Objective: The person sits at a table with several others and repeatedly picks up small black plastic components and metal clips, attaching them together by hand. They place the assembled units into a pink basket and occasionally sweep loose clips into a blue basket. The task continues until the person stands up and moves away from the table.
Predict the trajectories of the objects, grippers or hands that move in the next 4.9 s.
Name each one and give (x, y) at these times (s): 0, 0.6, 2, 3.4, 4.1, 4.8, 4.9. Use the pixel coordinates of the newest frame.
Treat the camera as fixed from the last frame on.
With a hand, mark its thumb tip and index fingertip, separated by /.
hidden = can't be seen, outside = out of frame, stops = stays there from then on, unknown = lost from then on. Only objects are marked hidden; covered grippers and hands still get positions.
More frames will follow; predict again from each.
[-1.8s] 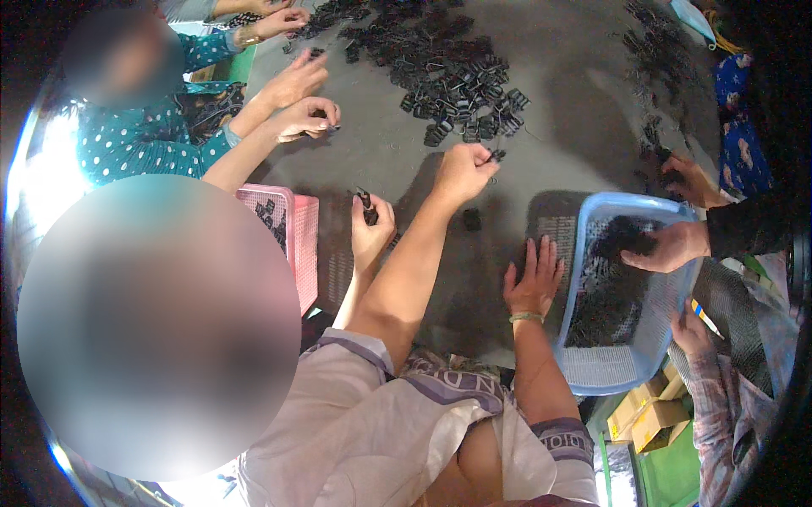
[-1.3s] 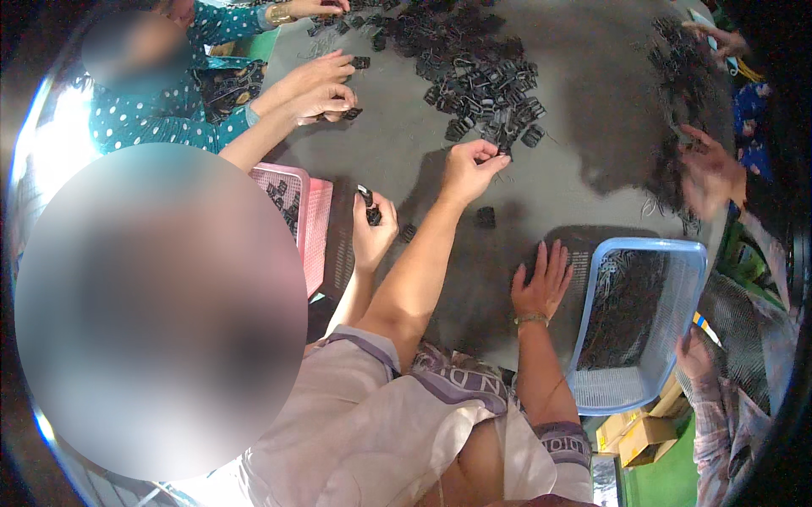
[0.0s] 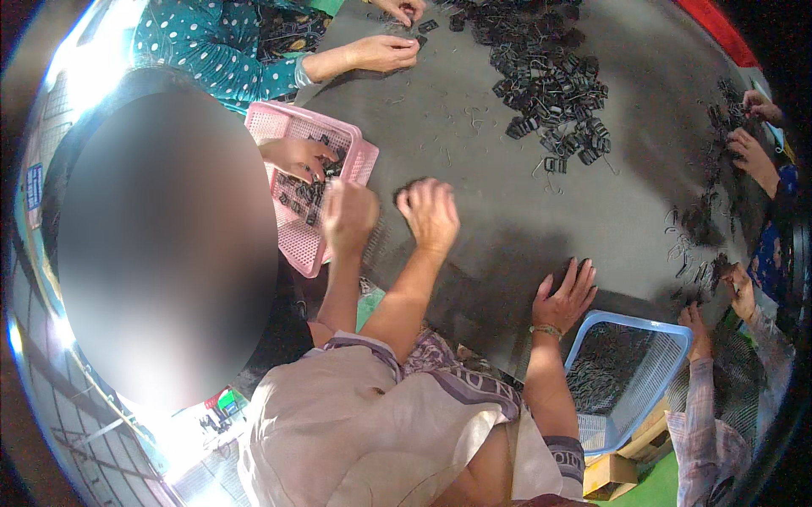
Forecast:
black plastic buckle: hidden (551, 166) (570, 162) hidden hidden hidden hidden
black plastic buckle: hidden hidden (596, 191) (554, 176) hidden hidden hidden
black plastic buckle: hidden hidden (611, 203) (611, 203) (579, 177) (558, 189) (559, 189)
left hand: (457, 202)/(445, 186) (497, 127)/(494, 105) (575, 164)/(577, 162) (553, 175)/(553, 166) (575, 182)/(578, 166) (561, 181)/(552, 184) (555, 188)/(545, 193)

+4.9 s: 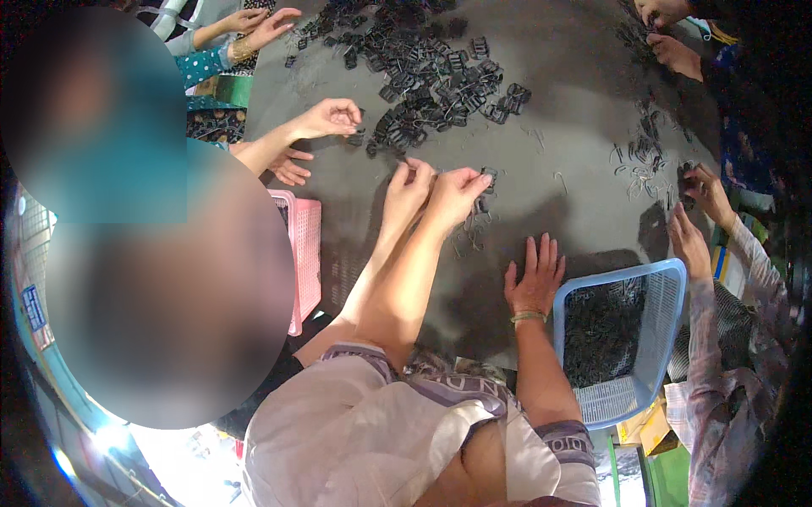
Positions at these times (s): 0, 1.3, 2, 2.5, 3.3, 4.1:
black plastic buckle: hidden hidden hidden (491, 150) (500, 183) (483, 164)
black plastic buckle: hidden hidden hidden (508, 153) (504, 196) (504, 196)
left hand: (488, 180)/(481, 188) (497, 191)/(486, 159) (547, 142)/(537, 137) (513, 172)/(511, 165) (503, 180)/(492, 165) (482, 171)/(471, 166)

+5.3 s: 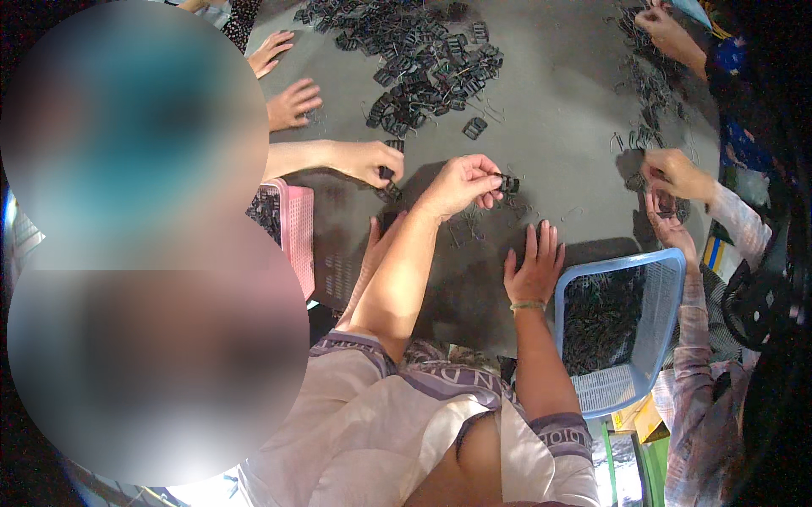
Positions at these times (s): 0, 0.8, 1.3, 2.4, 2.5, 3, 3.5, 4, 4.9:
black plastic buckle: (506, 183) (509, 244) (507, 243) (513, 239) (512, 238) (516, 238) (507, 238) (506, 232) (503, 242)
left hand: (501, 182)/(499, 177) (505, 242)/(510, 233) (499, 254)/(506, 245) (499, 245)/(498, 242) (498, 245)/(496, 242) (500, 254)/(495, 247) (496, 241)/(486, 223) (493, 237)/(477, 226) (476, 245)/(484, 231)
right hand: (514, 252)/(532, 226) (515, 246)/(508, 245) (516, 250)/(508, 253) (519, 249)/(512, 251) (518, 250)/(512, 252) (526, 247)/(521, 246) (519, 244)/(516, 249) (514, 242)/(512, 247) (507, 249)/(511, 243)

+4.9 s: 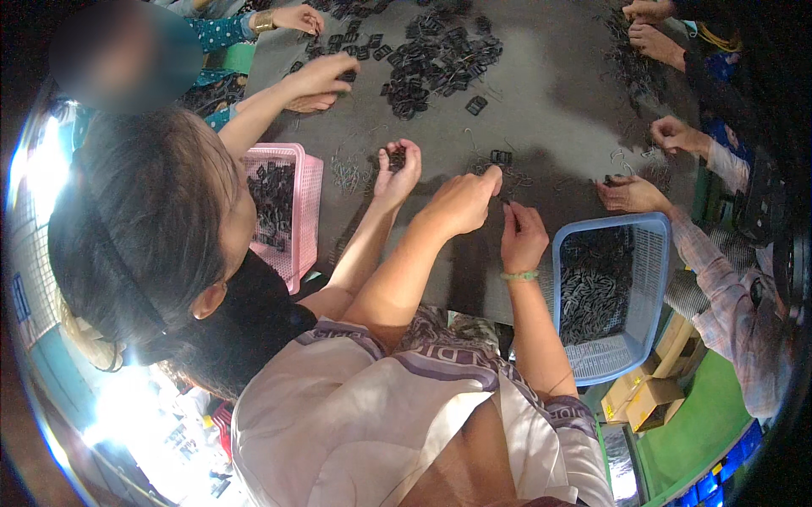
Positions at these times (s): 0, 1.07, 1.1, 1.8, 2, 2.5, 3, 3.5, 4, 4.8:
black plastic buckle: (505, 200) (501, 195) (504, 194) (389, 133) hidden hidden hidden hidden hidden hidden
bunch of metal wire clips: (349, 170) (349, 170) (349, 170) (349, 170) hidden hidden hidden hidden (377, 158) (483, 192)
left hand: (481, 202)/(489, 189) (482, 200)/(482, 185) (480, 195)/(478, 180) (386, 136)/(385, 139) (343, 144)/(341, 148) (343, 153)/(326, 144) (366, 138)/(371, 131) (372, 135)/(374, 123) (384, 169)/(364, 142) (503, 162)/(503, 151)
right hand: (510, 207)/(513, 202) (511, 200)/(508, 201) (513, 201)/(510, 202) (482, 250)/(525, 202) (481, 260)/(523, 200) stops

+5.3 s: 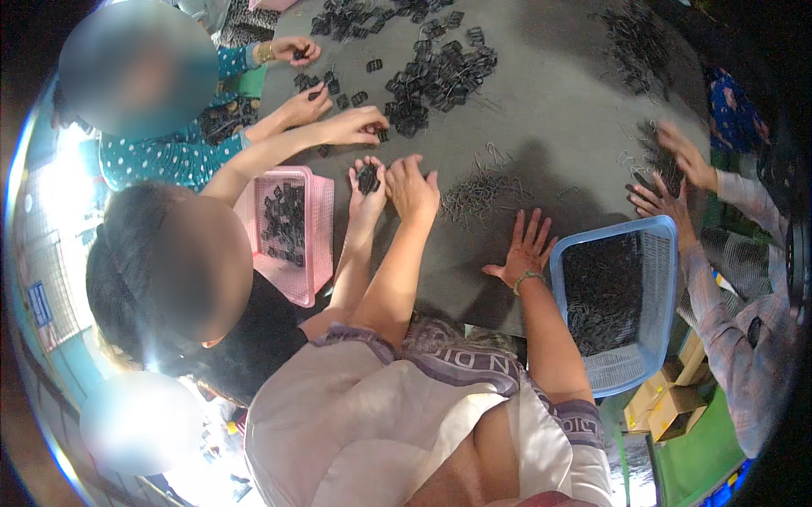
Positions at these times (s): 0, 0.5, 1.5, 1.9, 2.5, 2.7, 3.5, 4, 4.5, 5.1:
black plastic buckle: (438, 175) (376, 181) (376, 181) hidden hidden hidden hidden hidden hidden hidden
black plastic buckle: hidden hidden hidden hidden hidden hidden (471, 117) (519, 156) stops
pile of black plastic buckles: (438, 80) (438, 80) (438, 80) (438, 80) (438, 80) (438, 80) (438, 80) (431, 91) (408, 110) (402, 106)
left hand: (432, 170)/(422, 164) (348, 139)/(359, 130) (370, 206)/(377, 194) (378, 191)/(387, 182) (414, 175)/(414, 150) (449, 184)/(431, 161) (515, 161)/(511, 134) (458, 132)/(452, 119) (490, 111)/(493, 94) (490, 124)/(479, 109)
right hand: (486, 274)/(524, 212) (473, 272)/(506, 210) (469, 272)/(504, 208) (470, 268)/(504, 207) (483, 277)/(516, 215) (480, 275)/(515, 211) (484, 278)/(523, 217) unknown

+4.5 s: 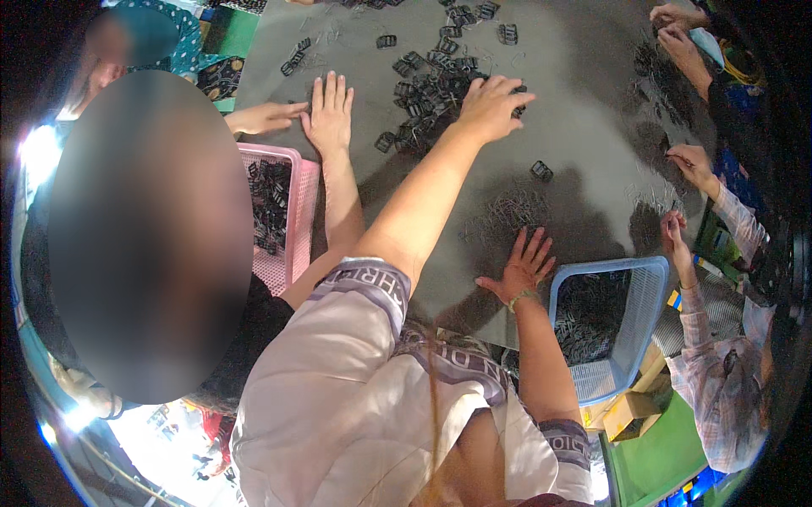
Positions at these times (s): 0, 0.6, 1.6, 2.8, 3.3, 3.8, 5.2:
black plastic buckle: hidden hidden (484, 131) (480, 136) (485, 168) (521, 213) (521, 231)
left hand: (519, 116)/(527, 99) (518, 129)/(508, 110) (491, 105)/(485, 97) (472, 137)/(459, 134) (481, 168)/(471, 162) (515, 209)/(503, 205) (511, 220)/(502, 231)

